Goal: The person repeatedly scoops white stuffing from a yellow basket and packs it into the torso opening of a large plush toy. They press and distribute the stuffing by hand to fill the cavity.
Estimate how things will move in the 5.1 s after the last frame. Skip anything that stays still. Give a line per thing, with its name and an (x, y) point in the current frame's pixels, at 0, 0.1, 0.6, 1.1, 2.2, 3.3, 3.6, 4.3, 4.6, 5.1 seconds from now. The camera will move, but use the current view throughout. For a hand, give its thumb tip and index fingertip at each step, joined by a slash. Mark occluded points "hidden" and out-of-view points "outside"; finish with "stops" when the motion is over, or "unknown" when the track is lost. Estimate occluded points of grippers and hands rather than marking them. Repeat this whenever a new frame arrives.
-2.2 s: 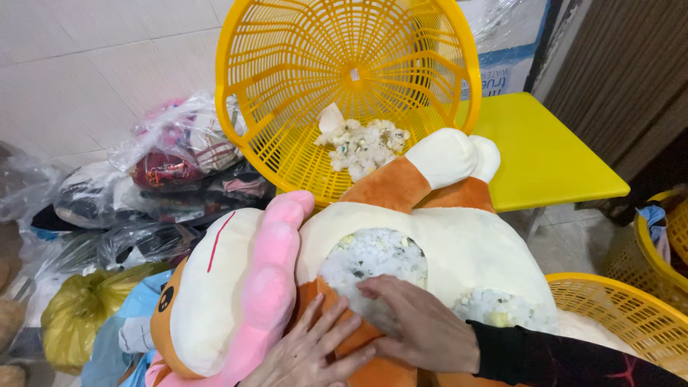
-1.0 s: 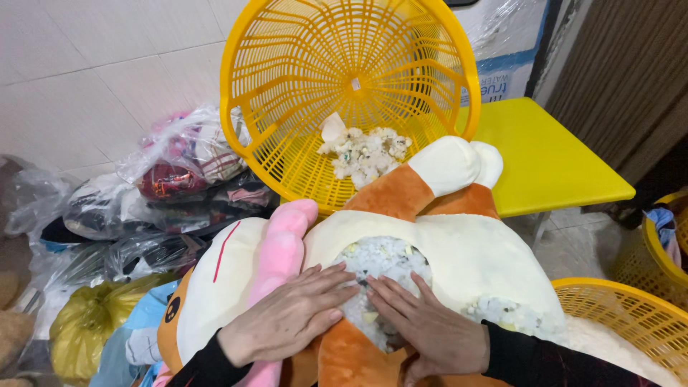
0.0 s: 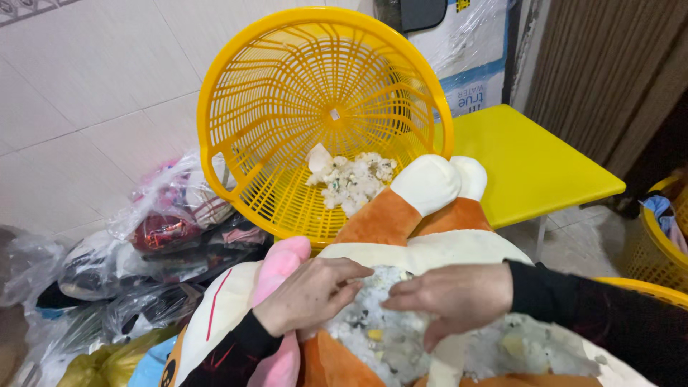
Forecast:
handful of white stuffing: hidden hidden (353, 199) (351, 197) (336, 170) (350, 195) (368, 266) (388, 292) (381, 301) (376, 301)
left hand: (354, 289)/(367, 275) (359, 258)/(367, 247) (392, 249)/(376, 212) (374, 240)/(377, 216) (324, 172)/(322, 177) (349, 195)/(359, 187) (350, 280)/(366, 261) (378, 321)/(376, 290) (377, 363)/(366, 324) (340, 326)/(353, 308)
right hand: (432, 354)/(383, 307) (406, 288)/(376, 254) (355, 186)/(354, 169) (367, 205)/(354, 194) (341, 149)/(342, 145) (379, 151)/(347, 178) (384, 248)/(378, 245) (423, 285)/(418, 262) (418, 328)/(411, 308) (413, 306)/(397, 274)

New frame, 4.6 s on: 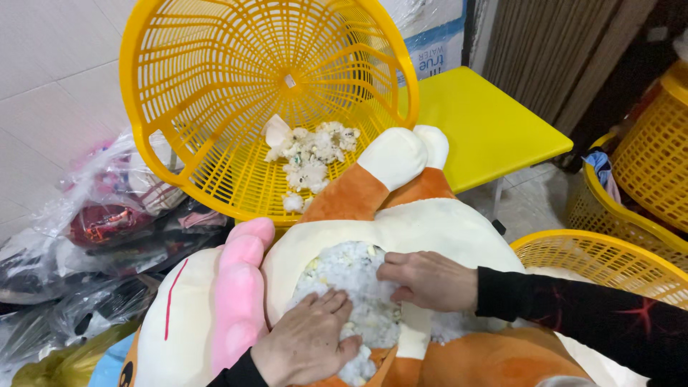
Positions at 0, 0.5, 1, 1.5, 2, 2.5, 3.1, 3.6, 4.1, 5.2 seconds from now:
left hand: (356, 342)/(344, 303) (315, 312)/(328, 291) (340, 307)/(331, 270) (322, 283)/(322, 275) (328, 300)/(333, 273) (315, 300)/(327, 283) outside/(355, 353) (314, 340)/(330, 315) (335, 291)/(338, 263) (296, 200)/(294, 196)
right hand: (395, 302)/(387, 283) (390, 282)/(372, 251) (366, 331)/(353, 271) (377, 309)/(366, 284) (371, 304)/(360, 271) (381, 306)/(372, 281) (416, 385)/(413, 352) (405, 385)/(384, 342) (359, 266)/(356, 251) (321, 199)/(321, 191)

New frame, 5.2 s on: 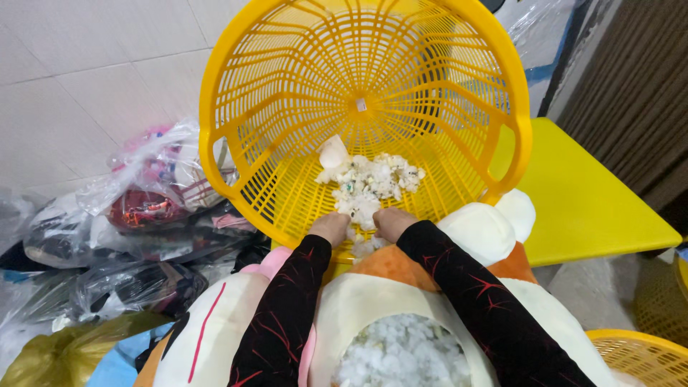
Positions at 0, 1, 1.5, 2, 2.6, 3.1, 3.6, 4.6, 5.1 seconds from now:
handful of white stuffing with a yellow fleck: (363, 224) (374, 234) (417, 379) (407, 351) (404, 352) hidden hidden hidden hidden
left hand: (346, 231)/(344, 225) (344, 231)/(352, 230) outside outside/(389, 343) (393, 377)/(358, 350) outside/(405, 364) (409, 352)/(392, 303) outside/(411, 382) outside
right hand: (376, 238)/(376, 227) (401, 233)/(396, 233) outside/(427, 361) outside/(429, 347) outside/(486, 376) outside (439, 356)/(452, 344) outside outside

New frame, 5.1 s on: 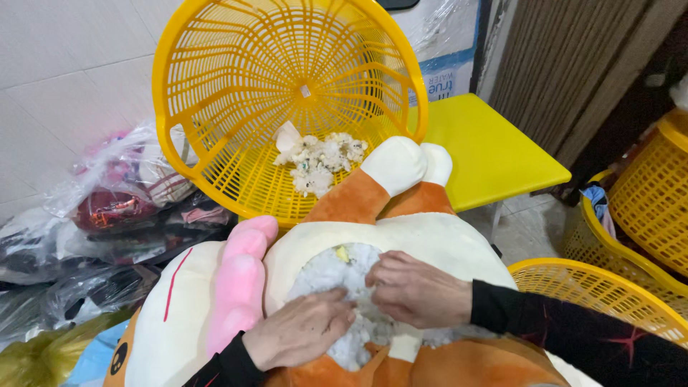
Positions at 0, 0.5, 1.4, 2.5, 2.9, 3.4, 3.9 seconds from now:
small clump of white stuffing: hidden (313, 176) (322, 170) (353, 274) (351, 279) (353, 264) hidden
left hand: (352, 317)/(349, 314) (300, 176)/(299, 171) (318, 177)/(319, 172) (320, 285)/(333, 247) (352, 312)/(339, 282) (353, 280)/(327, 259) (335, 298)/(329, 271)
right hand: (381, 315)/(382, 305) (328, 164)/(332, 165) (328, 157)/(337, 149) (381, 307)/(364, 264) (378, 325)/(365, 284) (368, 280)/(388, 258) (361, 298)/(346, 271)

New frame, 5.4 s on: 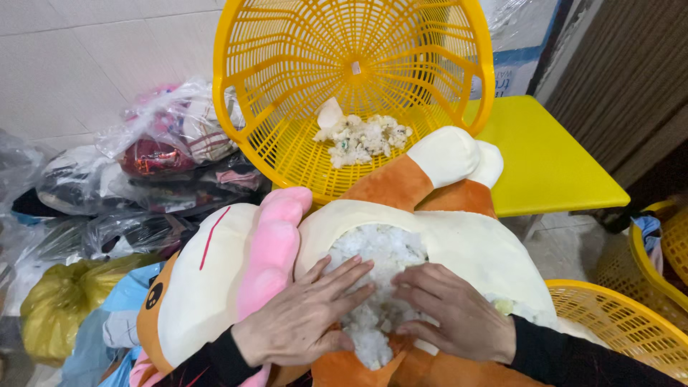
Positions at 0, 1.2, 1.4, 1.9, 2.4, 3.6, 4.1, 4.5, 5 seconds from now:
clump of speckled white stuffing: hidden hidden hidden hidden hidden hidden hidden (360, 167) (375, 169)
left hand: (355, 352)/(369, 287) (358, 298)/(359, 278) (380, 293)/(394, 265) (379, 288)/(371, 277) (380, 291)/(395, 269) (335, 156)/(341, 151) (344, 186)/(346, 168) (343, 163)/(340, 165) (368, 178)/(370, 157)
right hand: (400, 344)/(390, 297) (432, 312)/(418, 284) (418, 301)/(409, 251) (429, 323)/(407, 280) outside/(419, 333) (401, 143)/(402, 133) (385, 163)/(387, 143) (366, 152)/(367, 162) (391, 150)/(388, 147)

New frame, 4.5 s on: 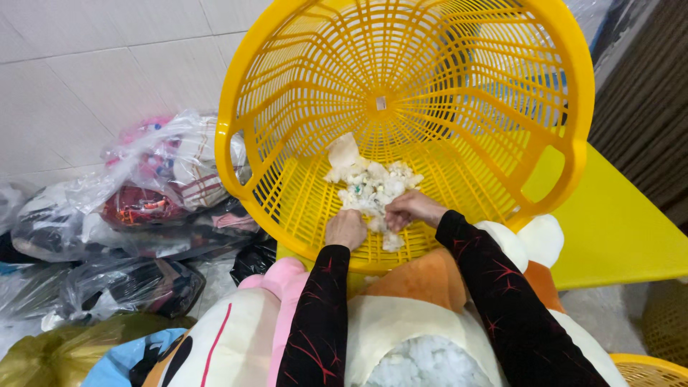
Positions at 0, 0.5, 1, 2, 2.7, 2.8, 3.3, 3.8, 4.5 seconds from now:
clump of speckled white stuffing: (382, 224) (399, 225) (381, 225) (382, 209) (390, 201) (399, 236) outside outside outside
left hand: (362, 221)/(357, 220) (393, 242)/(394, 214) (371, 217)/(370, 215) (370, 224)/(360, 214) (367, 203)/(375, 194) (378, 233)/(389, 224) outside outside outside
right hand: (389, 205)/(389, 216) (416, 199)/(412, 195) (384, 234)/(385, 207) (405, 184)/(402, 190) (421, 173)/(415, 177) (431, 218)/(425, 222) outside outside outside

